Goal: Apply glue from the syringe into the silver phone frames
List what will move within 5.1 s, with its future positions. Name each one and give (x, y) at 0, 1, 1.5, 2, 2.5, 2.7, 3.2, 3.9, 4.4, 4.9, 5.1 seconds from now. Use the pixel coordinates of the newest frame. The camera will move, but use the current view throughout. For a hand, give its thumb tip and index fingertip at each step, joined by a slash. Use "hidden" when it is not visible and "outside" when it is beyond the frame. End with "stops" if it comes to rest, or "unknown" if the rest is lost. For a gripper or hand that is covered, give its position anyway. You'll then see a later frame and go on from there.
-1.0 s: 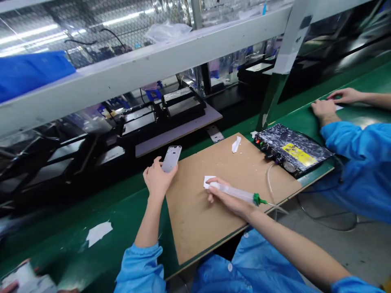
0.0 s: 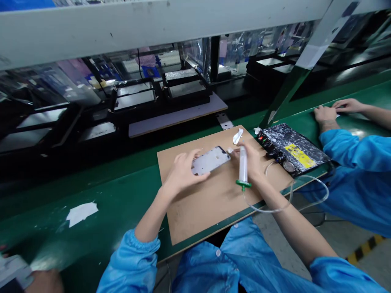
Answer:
clear glue syringe with green cap: (243, 166) (261, 164) (256, 168) stops
silver phone frame: (211, 160) (228, 191) stops
left hand: (206, 173)/(202, 153) (224, 185)/(218, 162) stops
right hand: (232, 152)/(234, 148) (230, 167)/(235, 169) (224, 168)/(234, 171) stops

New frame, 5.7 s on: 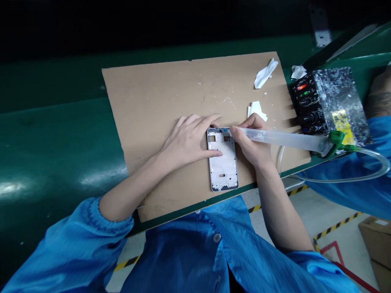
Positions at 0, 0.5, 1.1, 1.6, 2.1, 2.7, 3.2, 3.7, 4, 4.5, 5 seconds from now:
clear glue syringe with green cap: (285, 139) (285, 138) (286, 139) (285, 138) (286, 138) (287, 138) (284, 138) (270, 136) (268, 136) stops

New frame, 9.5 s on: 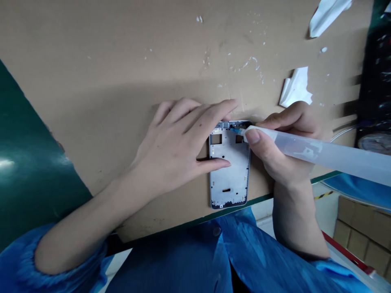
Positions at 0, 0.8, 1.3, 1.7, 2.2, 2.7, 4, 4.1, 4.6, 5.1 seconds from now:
clear glue syringe with green cap: (323, 152) (327, 153) (343, 158) (352, 161) (351, 163) (353, 140) (312, 156) (312, 155) (326, 161) (331, 160)
silver phone frame: (230, 164) (230, 164) (229, 167) (230, 170) (240, 183) hidden hidden hidden hidden hidden
silver phone frame: hidden hidden hidden hidden hidden hidden outside outside hidden (199, 141)
left hand: (228, 159)/(233, 105) (226, 157)/(236, 107) (221, 157)/(232, 109) (221, 160)/(229, 109) (219, 160)/(223, 111) (220, 155)/(221, 105) outside outside unknown
right hand: (245, 133)/(262, 141) (247, 131)/(262, 143) (249, 131)/(264, 142) (244, 131)/(261, 140) (241, 129)/(256, 141) (285, 114)/(281, 128) (304, 140)/(265, 138) (306, 140)/(266, 137) outside/(286, 127) outside/(294, 126)

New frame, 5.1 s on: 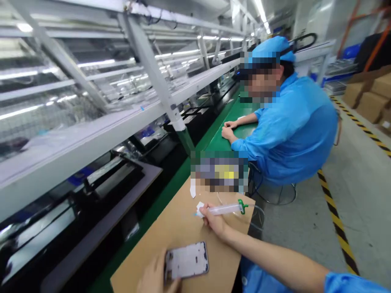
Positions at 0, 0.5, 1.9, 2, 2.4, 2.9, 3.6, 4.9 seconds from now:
clear glue syringe with green cap: (224, 209) (232, 212) (217, 220) (217, 220) (217, 220) (215, 214) stops
silver phone frame: (186, 260) (198, 252) (209, 262) (208, 262) (210, 261) (208, 260) stops
left hand: (170, 267)/(160, 253) (190, 252)/(176, 240) (211, 255)/(194, 233) stops
right hand: (200, 205)/(206, 214) (205, 213)/(215, 219) (195, 238)/(203, 234) (195, 238)/(203, 234) (194, 237)/(203, 233) (194, 233)/(203, 230) stops

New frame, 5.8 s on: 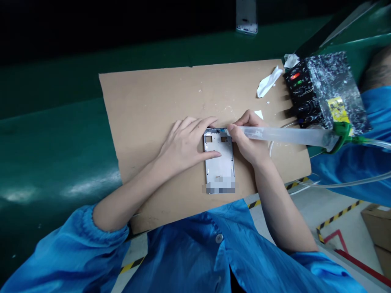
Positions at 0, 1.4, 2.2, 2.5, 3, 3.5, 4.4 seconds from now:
clear glue syringe with green cap: (287, 136) (287, 135) (254, 139) (255, 138) (286, 134) (275, 136) (276, 137)
silver phone frame: (219, 160) (219, 161) (222, 168) (219, 166) (219, 163) stops
silver phone frame: hidden outside outside outside (29, 39) (14, 45) (119, 126)
left hand: (217, 154)/(214, 122) (217, 155)/(215, 122) (211, 157)/(218, 133) (217, 158)/(223, 135) (89, 56)/(10, 34) (68, 52)/(45, 41) (213, 149)/(206, 125)
right hand: (227, 123)/(239, 134) (227, 126)/(240, 134) (223, 133)/(237, 140) (223, 133)/(237, 139) (228, 124)/(239, 131) (221, 130)/(234, 136) (224, 131)/(233, 137)

